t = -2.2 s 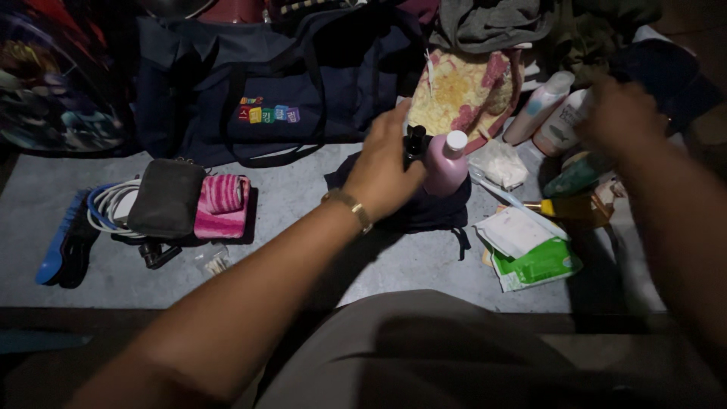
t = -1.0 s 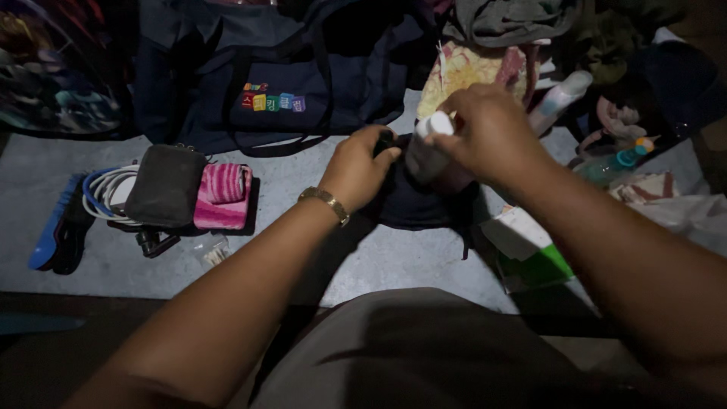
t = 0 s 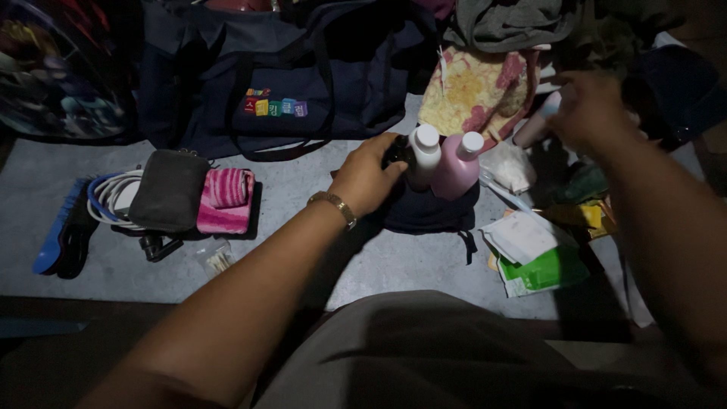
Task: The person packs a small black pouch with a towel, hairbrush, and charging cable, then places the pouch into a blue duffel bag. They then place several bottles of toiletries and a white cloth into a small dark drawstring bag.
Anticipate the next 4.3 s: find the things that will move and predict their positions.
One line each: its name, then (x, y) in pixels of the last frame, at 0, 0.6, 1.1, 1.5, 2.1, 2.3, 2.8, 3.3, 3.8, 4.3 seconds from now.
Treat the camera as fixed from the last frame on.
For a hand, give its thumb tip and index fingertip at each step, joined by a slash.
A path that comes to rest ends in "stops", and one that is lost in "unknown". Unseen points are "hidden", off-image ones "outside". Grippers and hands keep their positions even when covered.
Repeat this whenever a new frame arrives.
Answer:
white bottle with white cap: (423, 157) (423, 157) (424, 157) (427, 161) (424, 147) stops
pink bottle with white cap: (458, 167) (458, 167) (458, 167) (458, 167) (458, 167) (458, 167) (458, 167) (458, 167) (470, 162) (453, 146)
pale pink baby lotion bottle: (537, 120) (547, 132) (563, 145) (529, 182) (443, 194) (439, 188) (437, 187) (441, 192) stops
black spray bottle: (396, 153) (398, 150) (409, 150) hidden hidden hidden hidden hidden hidden (408, 138)
left hand: (403, 167)/(399, 140) (403, 166)/(400, 137) (437, 182)/(414, 115) (438, 162)/(427, 133) (432, 151)/(425, 121) (428, 150)/(422, 120) (430, 153)/(425, 123) (429, 155)/(424, 128) (429, 153)/(425, 115) (431, 155)/(427, 123)
right hand: (551, 125)/(564, 81) (554, 134)/(586, 113) (601, 118)/(640, 106) (568, 153)/(589, 146) (441, 189)/(471, 172) (441, 182)/(466, 156) (434, 188)/(450, 166) (427, 191)/(459, 174) (467, 163)/(473, 125) (451, 149)/(453, 113)

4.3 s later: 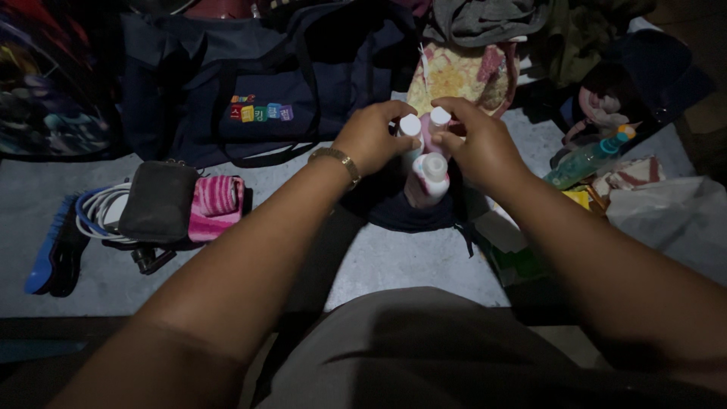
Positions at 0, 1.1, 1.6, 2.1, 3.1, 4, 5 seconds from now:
black spray bottle: (394, 130) (401, 160) (489, 161) (500, 158) (451, 173) hidden (462, 165)
small dark drawstring bag: (400, 207) (400, 207) (400, 207) (400, 207) (386, 187) (432, 214) (431, 209)
left hand: (417, 146)/(412, 115) (414, 144)/(402, 127) (456, 126)/(446, 108) (409, 259)/(408, 239) (427, 247)/(428, 222) (468, 167)/(470, 144) (409, 130)/(388, 88)
right hand: (436, 138)/(437, 103) (476, 163)/(470, 157) (478, 162)/(519, 124) (493, 155)/(503, 163) (443, 200)/(453, 178) (464, 189)/(465, 179) (621, 161)/(619, 127)

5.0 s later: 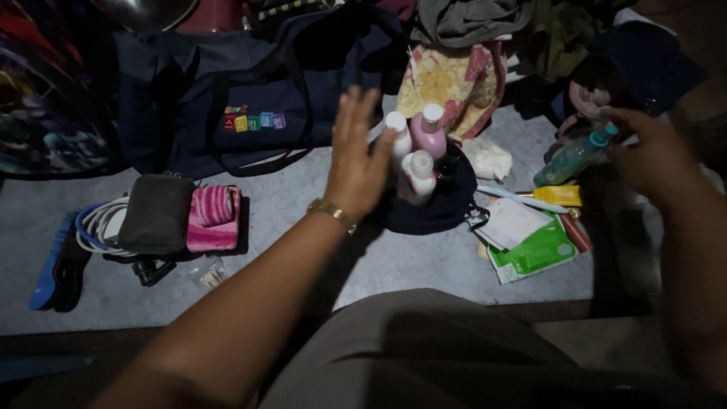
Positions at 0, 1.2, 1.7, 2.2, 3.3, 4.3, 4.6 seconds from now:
clear bottle with orange cap: (585, 135) (394, 126) (374, 171) (377, 171) (376, 161) (376, 153) (376, 153)
teal spray bottle: (574, 157) (574, 157) (574, 157) (574, 157) (558, 144) (385, 188) (389, 188)
small dark drawstring bag: (420, 209) (414, 211) (399, 212) (403, 217) (418, 211) (393, 218) (392, 219)
left hand: (394, 133)/(372, 92) (364, 187)/(366, 164) (364, 193)/(365, 163) (389, 200)/(379, 143) (395, 192)/(376, 139) (369, 203)/(359, 196) (350, 203)/(361, 188)
right hand: (610, 153)/(605, 120) (439, 106)/(431, 85) (377, 169)/(384, 146) (387, 164)/(391, 155) (588, 129)/(607, 104) (386, 178)/(378, 145) (390, 181)/(381, 148)

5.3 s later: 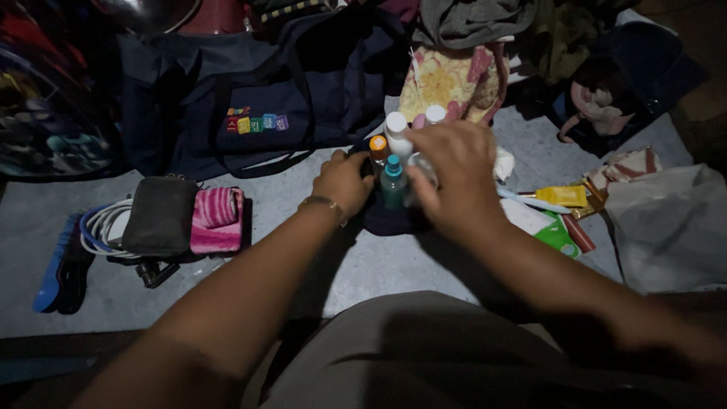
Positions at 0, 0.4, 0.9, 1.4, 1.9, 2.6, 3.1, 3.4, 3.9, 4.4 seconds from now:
white cloth: (670, 225) (670, 225) (670, 225) (663, 234) (651, 181) (377, 178) (334, 168) (322, 202) (328, 171) (337, 115)
small dark drawstring bag: (398, 216) (418, 209) (419, 211) (418, 215) (421, 209) (421, 209) (421, 209) (421, 209) (396, 206) (383, 204)
left hand: (370, 182)/(368, 154) (370, 181)/(367, 156) (374, 186)/(368, 160) (371, 187)/(366, 163) (355, 183)/(351, 165) (355, 177)/(371, 154) (296, 165)/(335, 155) (286, 200)/(341, 190) (285, 177)/(335, 168) (362, 190)/(343, 178)
right hand: (413, 173)/(408, 132) (569, 206)/(587, 182) (632, 219)/(683, 195) (631, 225)/(669, 201) (622, 183)/(636, 149) (405, 163)/(399, 144) (364, 221)/(384, 124) (343, 250)/(342, 163) (356, 206)/(374, 124) (368, 160)/(404, 74)

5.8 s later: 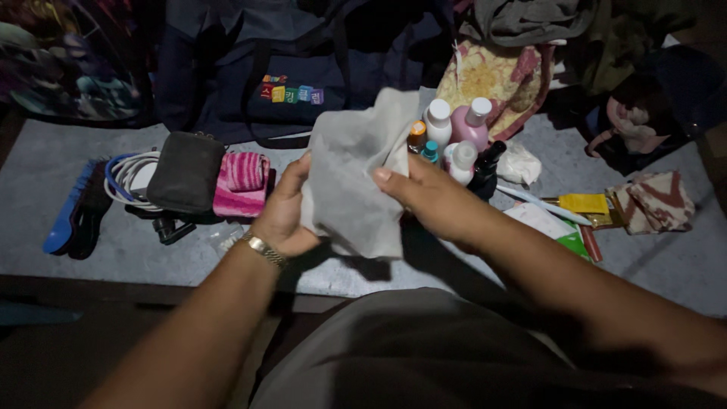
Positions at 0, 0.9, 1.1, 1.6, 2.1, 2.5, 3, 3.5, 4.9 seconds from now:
white cloth: (358, 176) (345, 192) (340, 172) (389, 160) (364, 202) (362, 203) (389, 183) (405, 169) (403, 168)
small dark drawstring bag: hidden (473, 202) (473, 202) (473, 202) (473, 202) (445, 202) (459, 198) (468, 184) (375, 195)
left hand: (310, 153)/(356, 155) (317, 213)/(344, 192) (313, 196)/(339, 180) (359, 192)/(380, 181) (342, 212)/(364, 204) (350, 176)/(363, 166) (391, 137)/(401, 126) (381, 153)/(382, 148) (386, 152)/(377, 114)
right hand: (378, 172)/(364, 165) (368, 220)/(375, 151) (397, 191)/(375, 147) (389, 217)/(395, 182) (378, 250)/(381, 200) (382, 238)/(388, 201) (406, 217)/(417, 192) (412, 201)/(431, 175) (412, 187)/(438, 180)

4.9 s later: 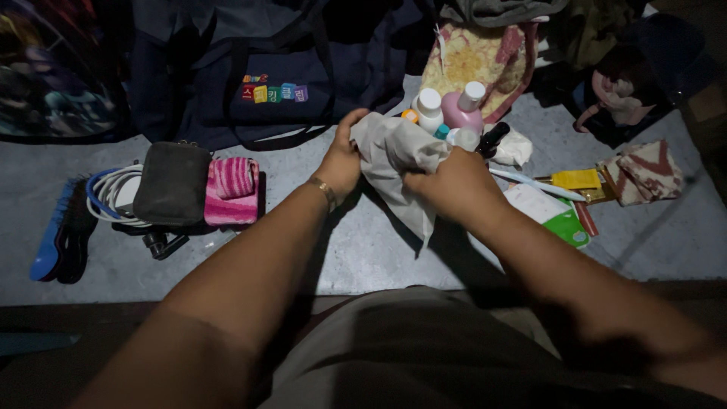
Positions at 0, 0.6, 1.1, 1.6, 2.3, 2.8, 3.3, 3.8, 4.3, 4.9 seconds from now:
white cloth: (398, 165) (400, 159) (392, 163) (387, 167) (399, 182) (398, 186) (396, 187) (399, 189) (398, 183) (379, 158)
small dark drawstring bag: (373, 195) (385, 197) (384, 199) (387, 199) (396, 194) (402, 193) (389, 192) (393, 200) (389, 200) (391, 195)
left hand: (379, 149)/(367, 110) (368, 163)/(368, 156) (377, 163)/(376, 151) (368, 166)/(373, 141) (372, 163)/(379, 130) (370, 168)/(375, 109) (371, 150)/(378, 148) (373, 149)/(371, 134) (393, 192)/(393, 191) (397, 196)/(402, 206)
right hand: (409, 183)/(434, 175) (396, 178)/(428, 100) (398, 170)/(394, 134) (400, 160)/(393, 145) (395, 157)/(391, 142) (394, 164)/(392, 145) (399, 164)/(392, 149) (395, 161)/(390, 148) (397, 168)/(391, 147) (399, 167)/(395, 152)

